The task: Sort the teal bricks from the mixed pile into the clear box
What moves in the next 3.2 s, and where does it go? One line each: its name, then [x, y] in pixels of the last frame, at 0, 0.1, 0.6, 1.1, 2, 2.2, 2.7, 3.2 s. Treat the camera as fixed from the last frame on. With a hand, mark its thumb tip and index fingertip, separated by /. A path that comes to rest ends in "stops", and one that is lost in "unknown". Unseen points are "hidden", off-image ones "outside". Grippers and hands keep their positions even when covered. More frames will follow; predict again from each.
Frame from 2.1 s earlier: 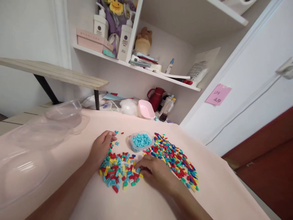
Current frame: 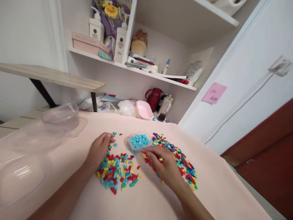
right hand: [149, 153]/[143, 151] [141, 163]/[135, 162] [142, 173]/[132, 168] [138, 172]/[134, 170] [135, 173]/[127, 173] [133, 177]/[124, 177] [150, 147]/[146, 142] [149, 155]/[144, 154]

